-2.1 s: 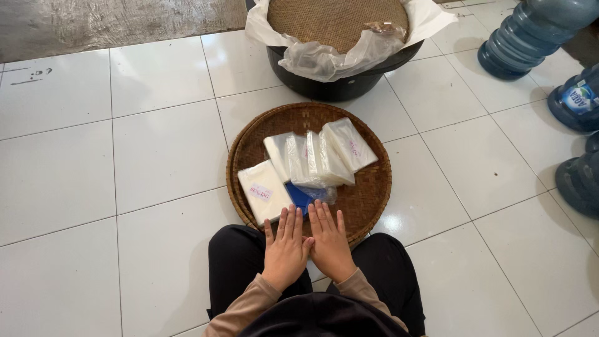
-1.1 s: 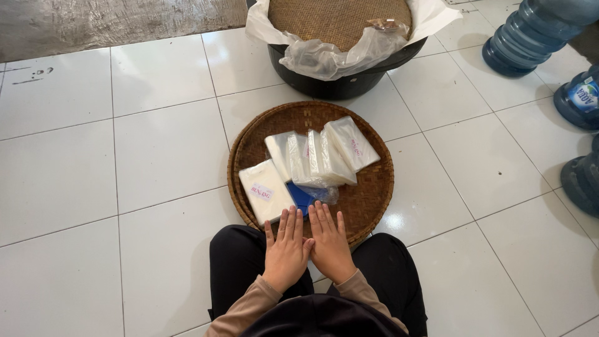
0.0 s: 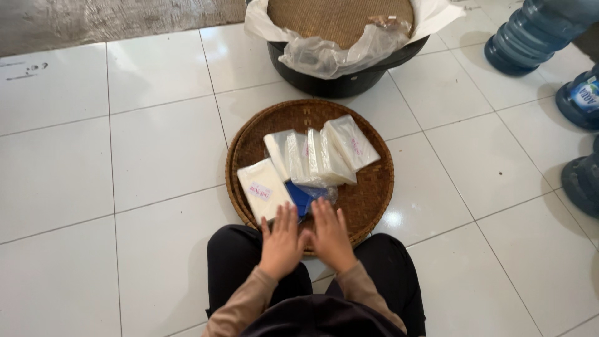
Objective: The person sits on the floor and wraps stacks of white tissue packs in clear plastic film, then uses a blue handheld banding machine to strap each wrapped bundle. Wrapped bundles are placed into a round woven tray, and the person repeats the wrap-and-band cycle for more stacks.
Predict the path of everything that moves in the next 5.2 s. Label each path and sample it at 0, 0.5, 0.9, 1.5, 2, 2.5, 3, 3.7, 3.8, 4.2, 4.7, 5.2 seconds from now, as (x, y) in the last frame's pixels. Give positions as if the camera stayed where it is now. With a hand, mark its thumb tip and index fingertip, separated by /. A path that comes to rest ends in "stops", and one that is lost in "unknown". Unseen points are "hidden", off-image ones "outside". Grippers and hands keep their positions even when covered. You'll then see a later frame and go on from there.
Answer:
round woven tray: (310, 176) (308, 177) (326, 174) stops
thick white stack of plastic bags: (264, 190) (264, 190) (264, 190) (282, 160) (281, 158) (311, 199) (289, 262) (230, 297) (227, 296) (235, 285) (215, 298) (244, 281)
clear wrapper with pink label: (259, 191) (259, 191) (259, 191) (279, 164) (280, 161) (311, 200) (291, 262) (232, 296) (229, 295) (237, 285) (217, 299) (246, 281)
blue handheld labeling tool: (301, 197) (301, 197) (301, 197) (308, 186) (340, 206) stops
left hand: (308, 229)/(293, 204) (243, 200)/(234, 205) (266, 194)/(242, 180) (280, 187)/(284, 167) (255, 167)/(259, 167) (272, 203)/(280, 206) (283, 254)/(287, 234) (297, 289)/(291, 277) (297, 292)/(292, 283) (291, 300)/(291, 301) (282, 293)/(269, 290) (311, 277)/(302, 268)
right hand: (305, 228)/(314, 202) (381, 198)/(403, 185) (395, 208)/(408, 191) (315, 186)/(320, 197) (363, 201)/(379, 199) (339, 202)/(346, 188) (327, 236)/(326, 232) (294, 271)/(293, 288) (295, 276)/(294, 293) (310, 285)/(313, 292) (343, 254)/(346, 256) (301, 274)/(300, 262)

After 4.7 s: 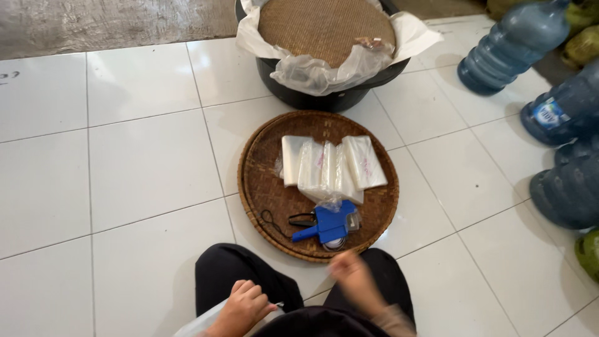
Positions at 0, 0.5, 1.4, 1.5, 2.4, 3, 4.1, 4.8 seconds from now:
round woven tray: (318, 185) (318, 185) (318, 185) (318, 185) (318, 185) (308, 194) (426, 161) (446, 140)
thick white stack of plastic bags: (208, 322) (240, 300) (267, 308) (266, 309) (302, 258) (354, 231) (432, 169) (433, 127)
clear wrapper with pink label: (208, 322) (240, 300) (278, 300) (278, 301) (302, 255) (363, 231) (441, 168) (439, 130)
left hand: (273, 311)/(259, 309) (303, 294)/(294, 285) (296, 281)/(300, 263) (293, 289)/(297, 270) (294, 240)/(288, 239) (255, 220)/(237, 203) (366, 163)/(354, 155) (350, 183)/(343, 171)
right hand: (333, 269)/(337, 270) (293, 290)/(291, 278) (307, 288)/(311, 283) (310, 288)/(313, 286) (310, 264)/(313, 248) (402, 215)/(399, 222) (479, 165)/(473, 169) (479, 145)/(475, 144)

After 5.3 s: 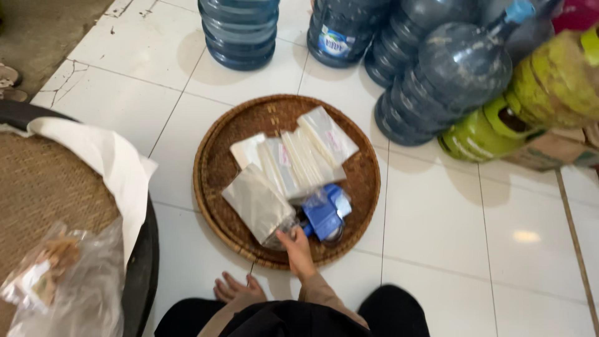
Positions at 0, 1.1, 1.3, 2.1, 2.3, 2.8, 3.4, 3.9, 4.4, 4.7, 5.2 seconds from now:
thick white stack of plastic bags: (259, 203) (283, 246) (281, 228) (254, 159) (249, 172) (263, 187) (280, 195) (287, 214) (304, 197) (308, 203) (307, 197)
clear wrapper with pink label: (262, 206) (289, 248) (286, 230) (256, 157) (251, 167) (270, 185) (285, 190) (286, 207) (309, 196) (312, 203) (314, 196)
left hand: (253, 274)/(224, 272) (244, 210)/(275, 190) (256, 208)/(272, 189) (237, 183)/(247, 162) (235, 186)/(243, 167) (252, 204)/(263, 186) (243, 197)/(233, 183) (273, 206)/(276, 199) (286, 179)/(283, 178) (299, 166)/(297, 167) (285, 172)/(293, 166)
right hand: (279, 230)/(287, 231) (321, 299)/(322, 280) (373, 323)/(374, 303) (323, 201)/(321, 191) (318, 216)/(313, 198) (305, 227)/(301, 205) (319, 229)/(313, 208) (305, 235)/(282, 216) (324, 218)/(307, 199) (319, 234)/(307, 207) (334, 218)/(315, 201)

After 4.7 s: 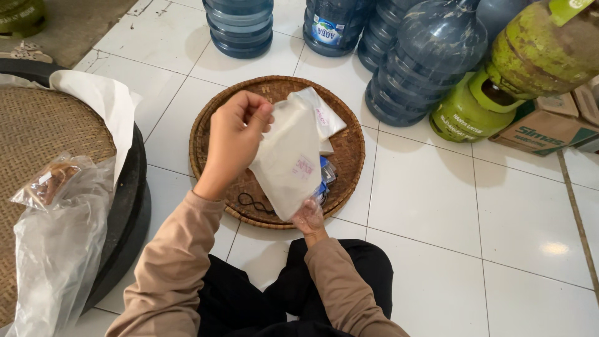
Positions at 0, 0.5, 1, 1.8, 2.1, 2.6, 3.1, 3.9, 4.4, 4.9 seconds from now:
thick white stack of plastic bags: (288, 161) (290, 159) (272, 161) (292, 167) (285, 168) (289, 173) (281, 178) (343, 176) (323, 173) (258, 198)
clear wrapper with pink label: (292, 161) (302, 159) (279, 158) (309, 165) (292, 160) (290, 160) (280, 167) (195, 115) (186, 126) (190, 89)
left hand: (268, 108)/(267, 111) (259, 117)/(267, 114) (228, 120)/(227, 125) (292, 123)/(269, 122) (256, 127)/(251, 126) (295, 177)/(270, 131) (292, 191)/(278, 170) (100, 80)/(114, 81) (189, 149)/(191, 146) (251, 196)/(254, 191)
right hand: (304, 200)/(296, 178) (321, 188)/(304, 174) (301, 195)/(300, 172) (311, 190)/(299, 174) (305, 199)/(302, 176) (307, 194)/(307, 179) (302, 197)/(305, 177) (376, 192)/(378, 179) (353, 184)/(348, 174) (283, 203)/(280, 188)

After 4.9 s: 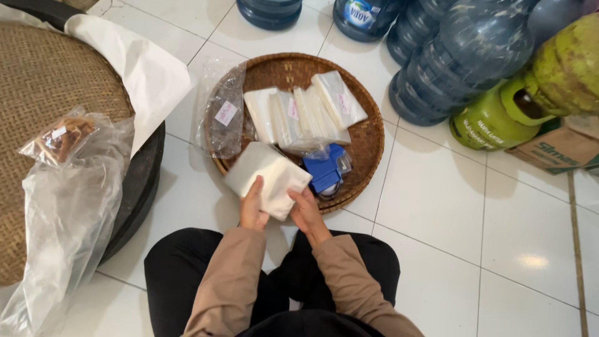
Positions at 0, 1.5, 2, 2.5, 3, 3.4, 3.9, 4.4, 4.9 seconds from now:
thick white stack of plastic bags: (268, 179) (238, 143) (235, 144) (245, 150) (245, 151) (267, 163) (262, 165) (267, 168) (230, 144)
bunch of plastic bag packs with pink label: (339, 99) (339, 99) (338, 98) (346, 117) (389, 120) (414, 180) (404, 175) stops
clear pack of plastic bags: (308, 117) (308, 117) (308, 117) (308, 117) (308, 117) (308, 117) (320, 112) (430, 173) (421, 180)
left hand: (262, 176)/(263, 171) (240, 150)/(227, 136) (236, 148)/(227, 139) (251, 155)/(238, 143) (248, 155)/(238, 144) (268, 163)/(261, 152) (265, 168)/(258, 156) (269, 170)/(263, 159) (238, 151)/(221, 138)
right hand: (293, 187)/(291, 172) (371, 187)/(381, 177) (354, 102)/(353, 106) (350, 127)/(351, 133) (411, 146)/(406, 139) (409, 194)/(437, 216) (323, 126)/(319, 131) (421, 186)/(428, 202) (315, 134)/(306, 141)

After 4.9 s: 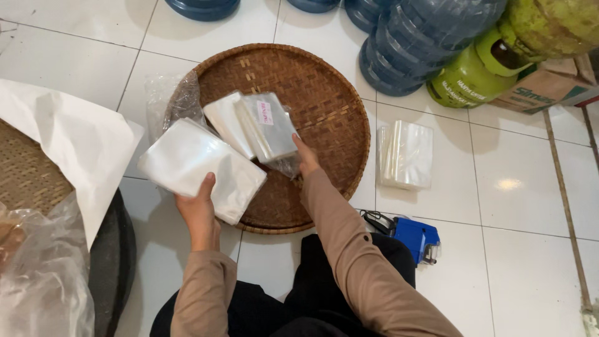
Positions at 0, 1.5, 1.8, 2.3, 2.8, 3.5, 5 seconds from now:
thick white stack of plastic bags: (202, 169) (238, 182) (263, 198) (254, 188) (194, 160) (238, 172) (201, 159)
plastic bag pack with pink label: (268, 126) (304, 122) (300, 125) (306, 130) stops
white pack of plastic bags: (228, 122) (228, 122) (228, 122) (228, 122) (232, 124) (397, 134) (409, 156)
left hand: (213, 176)/(189, 166) (245, 186)/(232, 174) (263, 196)/(253, 187) (251, 186)/(246, 176) (187, 170)/(171, 156) (233, 171)/(224, 159) (192, 166)/(176, 154)
right hand: (291, 130)/(282, 137) (326, 125)/(337, 109) (303, 132)/(318, 118) (271, 139)/(280, 124) (243, 151)/(270, 127) (417, 133)/(413, 126) (247, 133)/(229, 118)

